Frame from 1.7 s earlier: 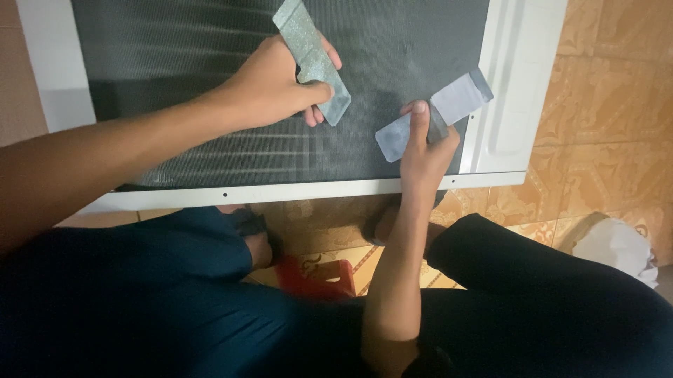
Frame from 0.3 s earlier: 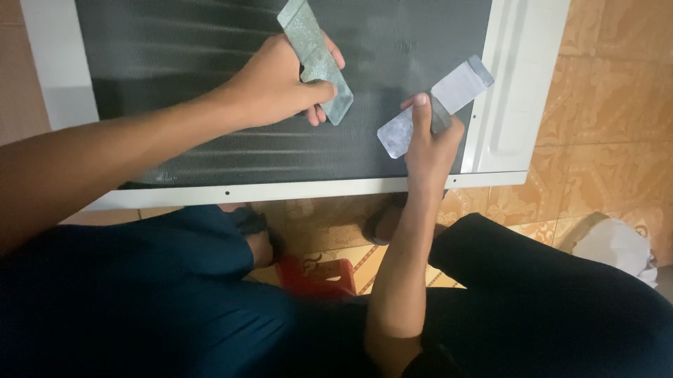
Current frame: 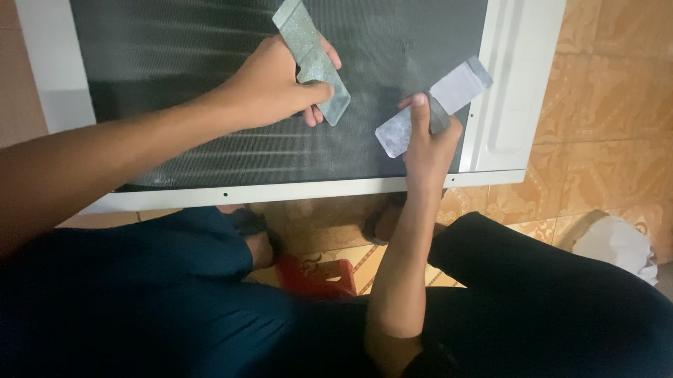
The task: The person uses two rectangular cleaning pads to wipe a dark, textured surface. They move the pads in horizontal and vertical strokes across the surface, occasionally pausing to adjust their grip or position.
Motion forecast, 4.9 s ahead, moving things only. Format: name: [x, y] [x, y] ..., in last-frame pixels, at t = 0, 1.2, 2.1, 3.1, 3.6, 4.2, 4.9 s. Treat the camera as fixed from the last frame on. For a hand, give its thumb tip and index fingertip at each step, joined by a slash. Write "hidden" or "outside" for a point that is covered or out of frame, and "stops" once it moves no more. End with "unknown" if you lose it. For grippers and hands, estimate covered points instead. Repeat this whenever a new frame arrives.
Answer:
bent metal strip with white label: [433, 107] [436, 108] [439, 112] [485, 133] [481, 131] [466, 119] [466, 118]
right hand: [418, 97]/[402, 112] [419, 97]/[404, 112] [424, 103]/[407, 112] [485, 118]/[461, 121] [478, 116]/[453, 124] [456, 104]/[436, 115] [455, 104]/[436, 116]

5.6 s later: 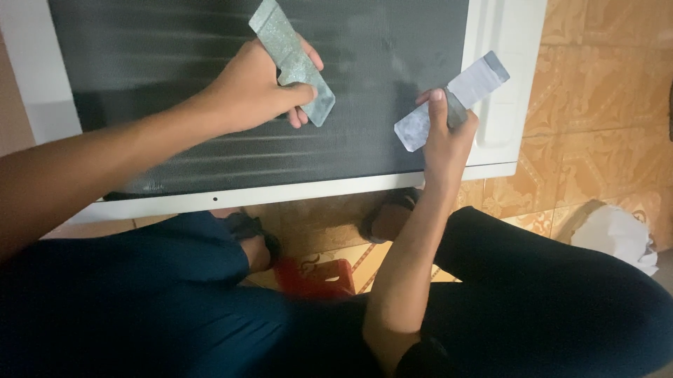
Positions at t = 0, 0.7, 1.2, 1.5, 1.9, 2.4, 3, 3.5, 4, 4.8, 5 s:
bent metal strip with white label: [451, 102] [452, 100] [463, 103] [482, 113] [470, 111] [456, 107] [452, 103] stops
right hand: [435, 91]/[421, 107] [435, 90]/[422, 105] [446, 92]/[434, 105] [468, 97]/[451, 109] [453, 97]/[438, 109] [439, 95]/[424, 109] [433, 92]/[420, 108] [437, 93]/[424, 107] [432, 87]/[418, 103] stops

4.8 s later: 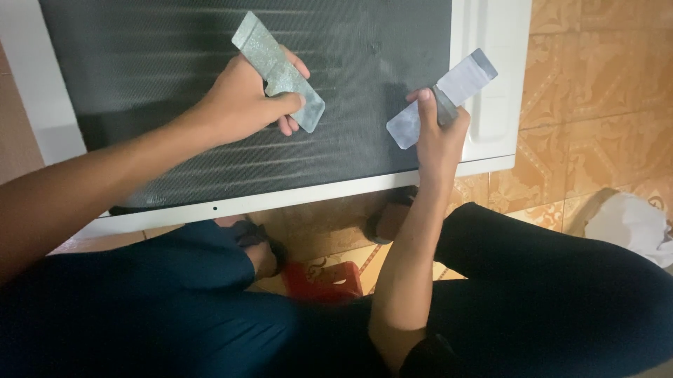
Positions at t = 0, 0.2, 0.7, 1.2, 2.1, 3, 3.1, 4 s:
gray bent metal strip: [278, 71] [278, 71] [279, 72] [278, 71] [277, 72] [279, 73] [279, 72] [284, 86]
bent metal strip with white label: [442, 99] [440, 98] [462, 110] [457, 109] [444, 105] [433, 111] [470, 128] [482, 130]
left hand: [295, 100]/[304, 74] [295, 100]/[305, 75] [295, 101]/[304, 74] [295, 100]/[305, 74] [294, 101]/[305, 74] [298, 101]/[306, 75] [297, 102]/[306, 76] [299, 103]/[314, 103]
right hand: [423, 90]/[411, 105] [421, 90]/[409, 104] [449, 99]/[436, 108] [428, 105]/[438, 107] [415, 103]/[423, 109] [421, 103]/[419, 100] [452, 107]/[447, 105] [462, 111]/[485, 84]

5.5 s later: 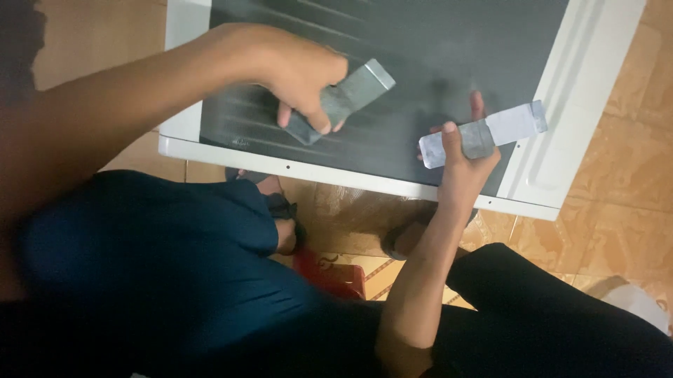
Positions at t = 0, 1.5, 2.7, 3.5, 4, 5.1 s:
gray bent metal strip: [339, 101] [217, 82] [223, 83] stops
left hand: [316, 134]/[320, 106] [223, 125]/[238, 92] [229, 123]/[236, 91] [226, 122]/[235, 88] [228, 124]/[239, 90] [228, 123]/[241, 88]
right hand: [444, 124]/[479, 97] [442, 121]/[467, 97] [440, 119]/[458, 100] stops

